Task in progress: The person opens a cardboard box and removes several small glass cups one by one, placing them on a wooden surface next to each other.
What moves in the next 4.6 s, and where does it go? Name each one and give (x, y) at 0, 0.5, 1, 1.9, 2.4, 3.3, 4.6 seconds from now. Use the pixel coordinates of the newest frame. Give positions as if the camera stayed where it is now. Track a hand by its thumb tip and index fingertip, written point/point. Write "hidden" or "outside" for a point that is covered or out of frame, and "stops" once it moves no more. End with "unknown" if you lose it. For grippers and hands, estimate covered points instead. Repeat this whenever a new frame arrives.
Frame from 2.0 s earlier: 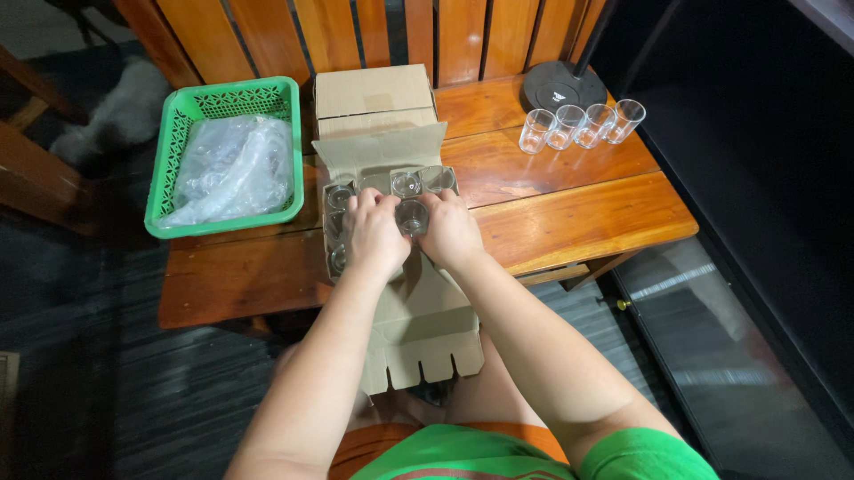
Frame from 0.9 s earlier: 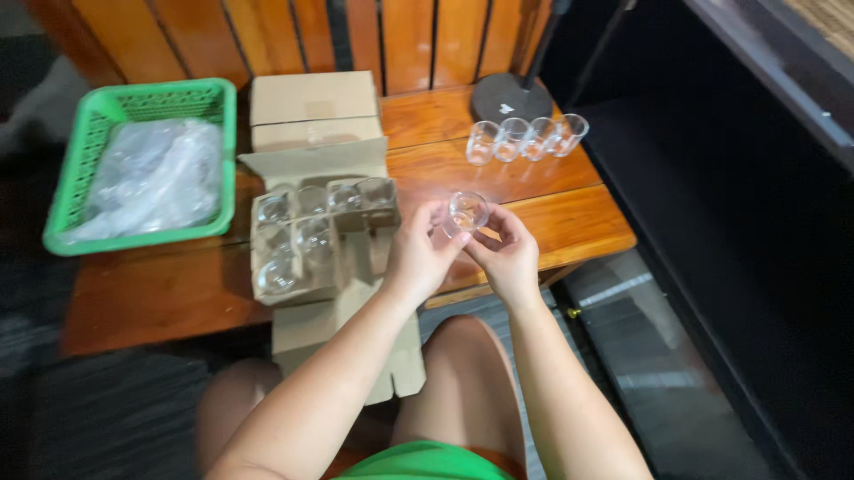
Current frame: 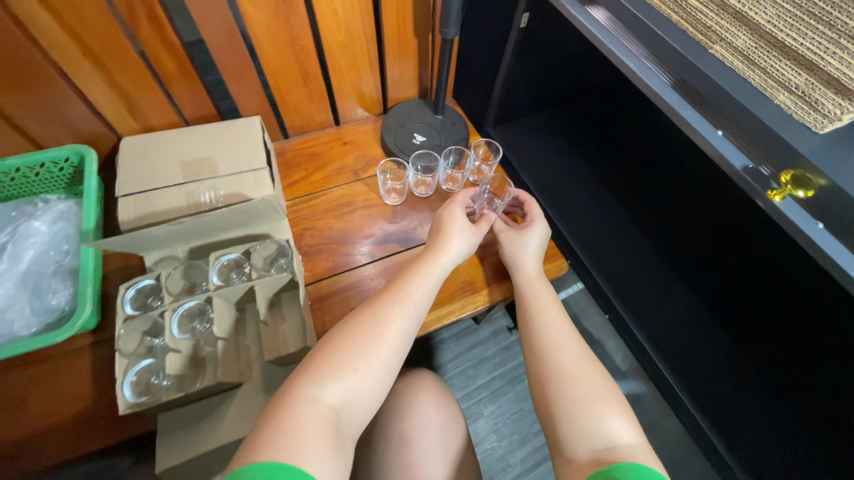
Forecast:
small clear glass cup: (194, 323) (194, 323) (194, 323) (194, 323) (187, 323) (198, 311) (328, 255)
left hand: (489, 216)/(478, 191) (504, 208)/(484, 185) (509, 211)/(487, 184) (292, 327)/(283, 292) (158, 363)/(141, 330) (159, 347)/(151, 319) (319, 281)/(305, 268)
right hand: (485, 210)/(507, 190) (489, 199)/(512, 181) (492, 199)/(517, 181) (288, 286)/(292, 278) (185, 341)/(184, 314) (175, 351)/(188, 307) (305, 308)/(325, 261)

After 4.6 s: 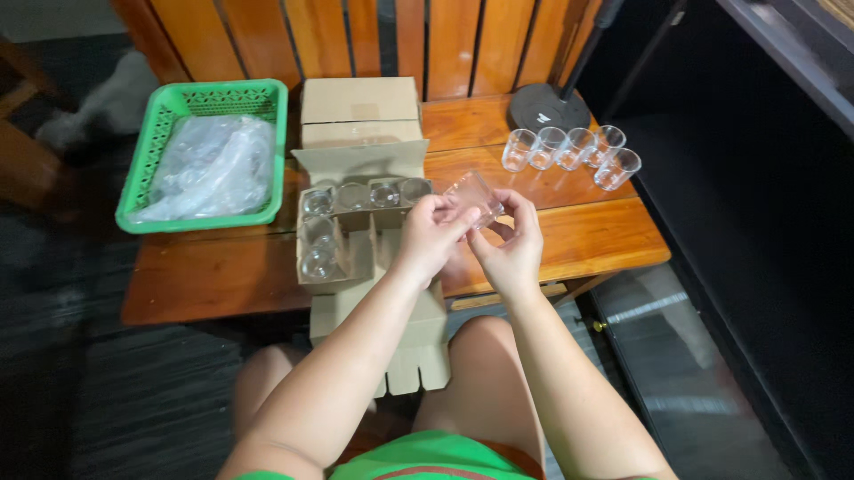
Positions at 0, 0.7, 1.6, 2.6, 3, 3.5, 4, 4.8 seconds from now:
small clear glass cup: (474, 199) (560, 199) (588, 179) (586, 171) stops
small clear glass cup: (319, 264) (319, 264) (319, 264) (319, 264) (314, 265) (308, 266) (309, 263) (303, 241)
left hand: (480, 211)/(459, 203) (568, 212)/(552, 197) (595, 191)/(579, 175) (502, 239)/(502, 224) (326, 243)/(318, 230) (290, 283)/(285, 260) (298, 280)/(294, 256) (291, 254)/(286, 229)
right hand: (467, 230)/(496, 193) (560, 212)/(581, 198) (586, 192)/(612, 183) (574, 192)/(581, 190) (427, 204)/(429, 200) (328, 274)/(315, 252) (320, 282)/(319, 252) (306, 261)/(309, 231)

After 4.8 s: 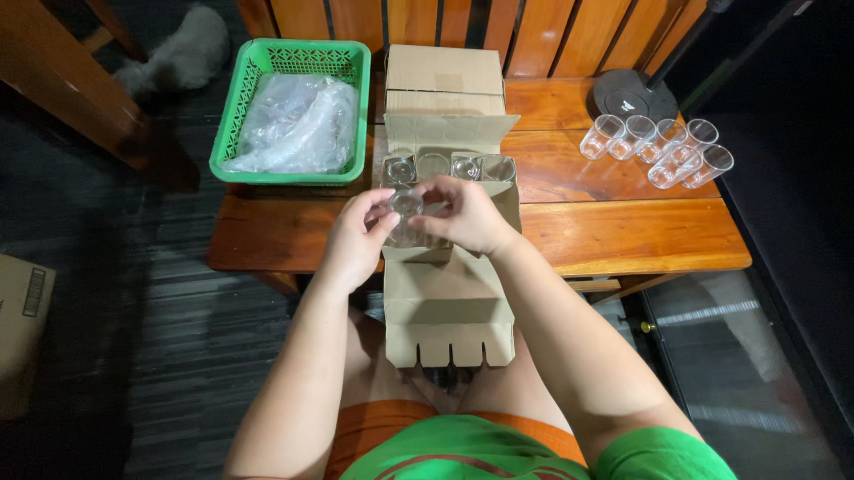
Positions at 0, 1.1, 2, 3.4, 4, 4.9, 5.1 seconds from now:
small clear glass cup: (406, 205) (606, 181) (641, 169) (635, 163) stops
left hand: (395, 216)/(391, 191) (615, 184)/(599, 188) (654, 190)/(640, 157) (622, 192)/(603, 179) (450, 209)/(439, 189) (378, 225)/(372, 194) (378, 220)/(372, 193)
right hand: (411, 224)/(413, 195) (608, 203)/(650, 173) (650, 187)/(665, 180) (609, 188)/(621, 174) (433, 202)/(439, 184) (396, 228)/(407, 196) (393, 225)/(405, 193)

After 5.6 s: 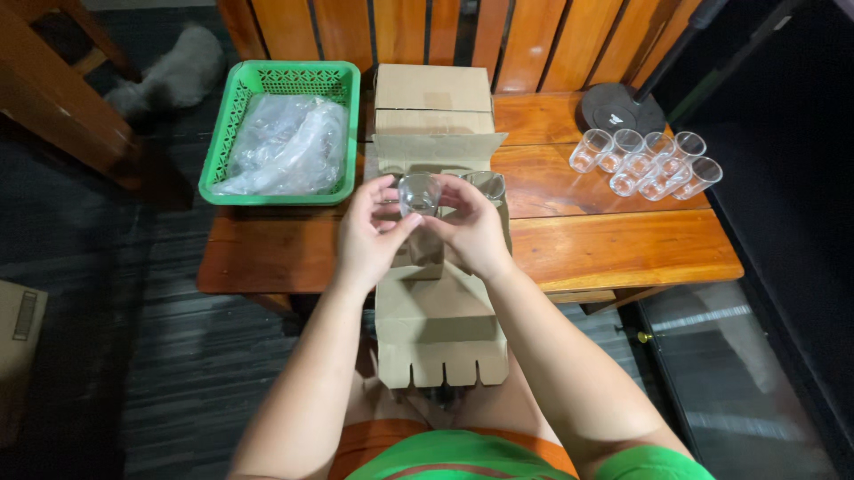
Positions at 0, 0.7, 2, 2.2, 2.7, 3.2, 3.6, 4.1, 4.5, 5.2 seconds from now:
small clear glass cup: (419, 196) (565, 200) (597, 171) stops
small clear glass cup: (488, 187) (488, 187) (488, 187) (488, 187) (486, 186) (484, 186) (486, 183) (504, 163) (558, 176) (682, 223)
left hand: (420, 216)/(391, 180) (577, 219)/(561, 185) (615, 185)/(594, 170) (622, 192)/(603, 181) (529, 200)/(519, 184) (472, 196)/(471, 176) (478, 199)/(476, 177) (502, 183)/(497, 147) (561, 194)/(544, 157) (691, 236)/(677, 211)
right hand: (415, 221)/(432, 177) (568, 216)/(594, 195) (599, 185)/(616, 180) (608, 192)/(622, 187) (548, 190)/(558, 179) (499, 196)/(497, 177) (493, 202)/(497, 177) (507, 187)/(519, 143) (558, 205)/(585, 157) (681, 239)/(713, 221)

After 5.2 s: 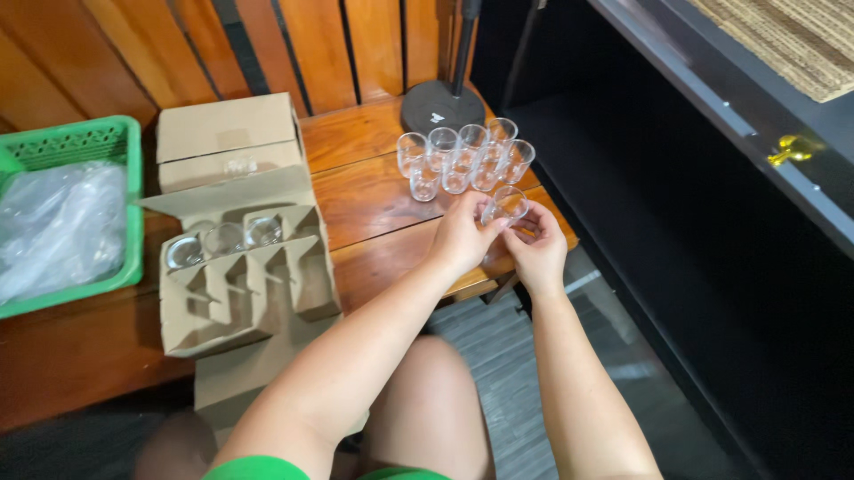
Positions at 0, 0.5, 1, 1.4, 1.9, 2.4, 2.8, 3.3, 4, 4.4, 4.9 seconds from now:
small clear glass cup: (504, 208) (524, 191) (527, 190) (524, 190) stops
small clear glass cup: (264, 231) (264, 231) (264, 231) (264, 231) (264, 231) (250, 234) (254, 232) (253, 230) (270, 208) (343, 211) (425, 224)
left hand: (505, 222)/(489, 200) (523, 206)/(509, 190) (533, 208)/(515, 188) (528, 230)/(513, 202) (340, 247)/(333, 226) (224, 241)/(230, 224) (229, 250)/(233, 227) (228, 251)/(232, 226) (247, 226)/(232, 219) (319, 222)/(340, 225) (429, 233)/(419, 220)
right hand: (499, 226)/(522, 202) (514, 202)/(540, 187) (518, 198)/(545, 182) (526, 211)/(543, 198) (363, 222)/(363, 212) (262, 243)/(249, 228) (262, 244)/(247, 226) (245, 252)/(235, 223) (250, 229)/(259, 186) (335, 237)/(360, 195) (423, 245)/(443, 218)

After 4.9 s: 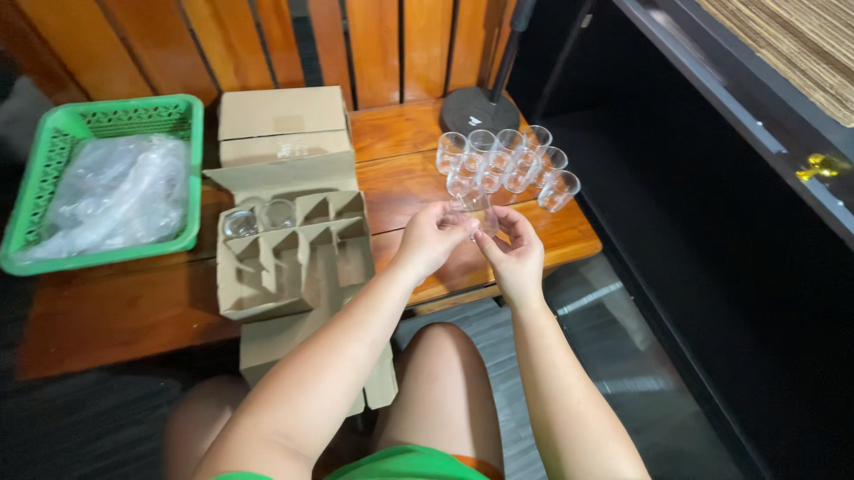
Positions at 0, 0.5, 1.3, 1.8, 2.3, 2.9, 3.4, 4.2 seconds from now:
small clear glass cup: (472, 216) (520, 204) (528, 195) stops
small clear glass cup: (276, 215) (276, 215) (276, 215) (276, 215) (276, 215) (267, 214) (268, 210) (295, 186)
left hand: (480, 222)/(468, 211) (523, 221)/(507, 196) (532, 211)/(514, 192) (507, 225)/(493, 207) (295, 212)/(284, 201) (251, 224)/(253, 200) (252, 229)/(253, 202) (288, 208)/(265, 165)
right hand: (474, 233)/(495, 209) (519, 221)/(539, 207) (529, 209)/(547, 203) (511, 211)/(522, 203) (346, 204)/(343, 196) (287, 219)/(278, 198) (273, 229)/(278, 198) (294, 207)/(302, 173)

